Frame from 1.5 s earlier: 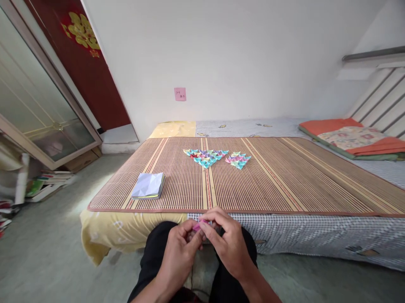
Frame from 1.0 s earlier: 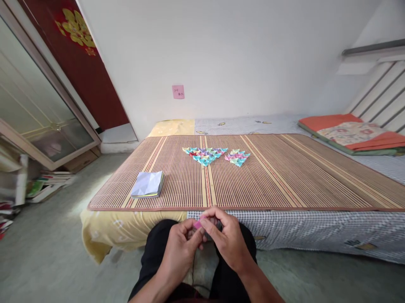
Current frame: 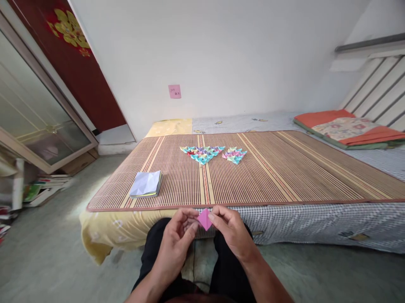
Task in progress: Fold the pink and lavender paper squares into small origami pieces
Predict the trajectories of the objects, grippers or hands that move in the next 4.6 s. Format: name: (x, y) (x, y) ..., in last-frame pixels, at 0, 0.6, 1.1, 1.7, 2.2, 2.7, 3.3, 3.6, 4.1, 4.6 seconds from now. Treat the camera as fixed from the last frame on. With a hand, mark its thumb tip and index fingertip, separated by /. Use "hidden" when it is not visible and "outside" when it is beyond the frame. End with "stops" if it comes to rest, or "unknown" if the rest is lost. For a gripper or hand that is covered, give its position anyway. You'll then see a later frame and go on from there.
pink origami paper: (204, 220) (203, 220) (205, 223) (205, 225) (205, 226) (208, 230) (204, 227) (205, 228) (205, 229) (211, 226)
left hand: (199, 221)/(199, 217) (200, 225)/(202, 216) (204, 224)/(205, 221) (205, 223)/(201, 230) (205, 222)/(200, 229) (211, 226)/(204, 227) (204, 220)/(201, 233) (207, 224)/(201, 237) (207, 223)/(203, 233) (212, 228)/(208, 233)
right hand: (208, 213)/(213, 226) (212, 225)/(205, 217) (210, 226)/(204, 220) (211, 223)/(212, 232) (210, 223)/(212, 229) (209, 222)/(208, 231) (207, 223)/(209, 237) (203, 224)/(204, 228) (206, 219)/(206, 228) (214, 220)/(214, 224)

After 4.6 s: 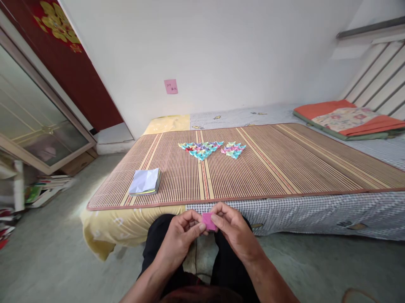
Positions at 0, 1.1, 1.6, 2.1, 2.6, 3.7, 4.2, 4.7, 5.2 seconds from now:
pink origami paper: (209, 221) (205, 222) (205, 216) (203, 222) (201, 218) (202, 218) (203, 218) (201, 220) (201, 221)
left hand: (209, 224)/(205, 228) (210, 220)/(203, 220) (209, 220)/(204, 220) (208, 219)/(202, 224) (205, 218)/(203, 227) (200, 215)/(203, 228) (204, 220)/(204, 232) (200, 216)/(200, 231) (200, 218)/(200, 230)
right hand: (211, 215)/(212, 220) (206, 217)/(205, 228) (203, 219)/(202, 223) (206, 216)/(208, 224) (204, 219)/(206, 230) (209, 219)/(206, 228) (207, 221)/(209, 230) (204, 224)/(206, 235) (204, 222)/(206, 238)

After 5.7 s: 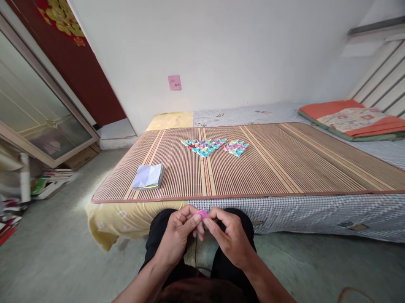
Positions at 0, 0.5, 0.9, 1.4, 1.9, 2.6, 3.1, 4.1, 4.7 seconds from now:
pink origami paper: (202, 215) (207, 217) (203, 220) (202, 221) (203, 227) (205, 234) (203, 220) (204, 214) (205, 217)
left hand: (202, 213)/(202, 224) (204, 217)/(204, 231) (206, 221)/(204, 231) (201, 220)/(201, 232) (201, 223)/(198, 228) (205, 226)/(202, 235) (196, 216)/(194, 221) (200, 215)/(196, 219) (201, 213)/(208, 210)
right hand: (206, 218)/(208, 232) (210, 220)/(216, 235) (209, 223)/(215, 238) (206, 225)/(212, 240) (205, 228)/(211, 239) (209, 226)/(206, 233) (222, 220)/(218, 226) (214, 216)/(209, 220) (212, 217)/(206, 216)

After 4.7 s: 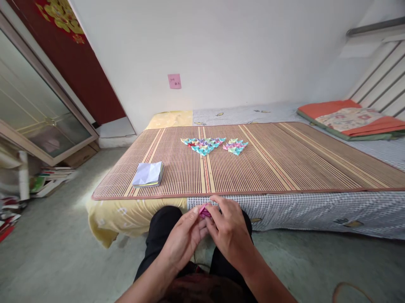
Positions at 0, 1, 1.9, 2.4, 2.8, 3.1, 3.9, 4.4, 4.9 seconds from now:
pink origami paper: (204, 212) (203, 221) (201, 217) (201, 218) (202, 215) (200, 219) (202, 216) (200, 220) (199, 221)
left hand: (200, 208)/(207, 206) (199, 210)/(207, 212) (207, 217)/(210, 212) (202, 209)/(206, 208) (205, 210)/(207, 211) (202, 207)/(206, 221) (198, 211)/(207, 214) (196, 208)/(205, 209) (191, 207)/(204, 209)
right hand: (211, 212)/(205, 211) (206, 222)/(200, 219) (210, 214)/(209, 222) (206, 217)/(200, 218) (206, 216)/(200, 214) (204, 216)/(202, 222) (205, 213)/(202, 218) (207, 217)/(203, 214) (216, 212)/(217, 218)

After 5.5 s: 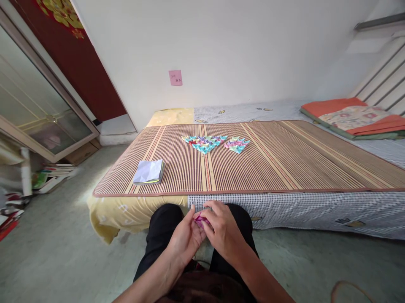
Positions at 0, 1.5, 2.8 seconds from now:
pink origami paper: (199, 220) (207, 224) (208, 224)
left hand: (195, 207)/(204, 211) (207, 213)/(208, 209) (210, 215)/(212, 210)
right hand: (206, 218)/(200, 219) (213, 211)/(209, 210) (213, 213)/(211, 218)

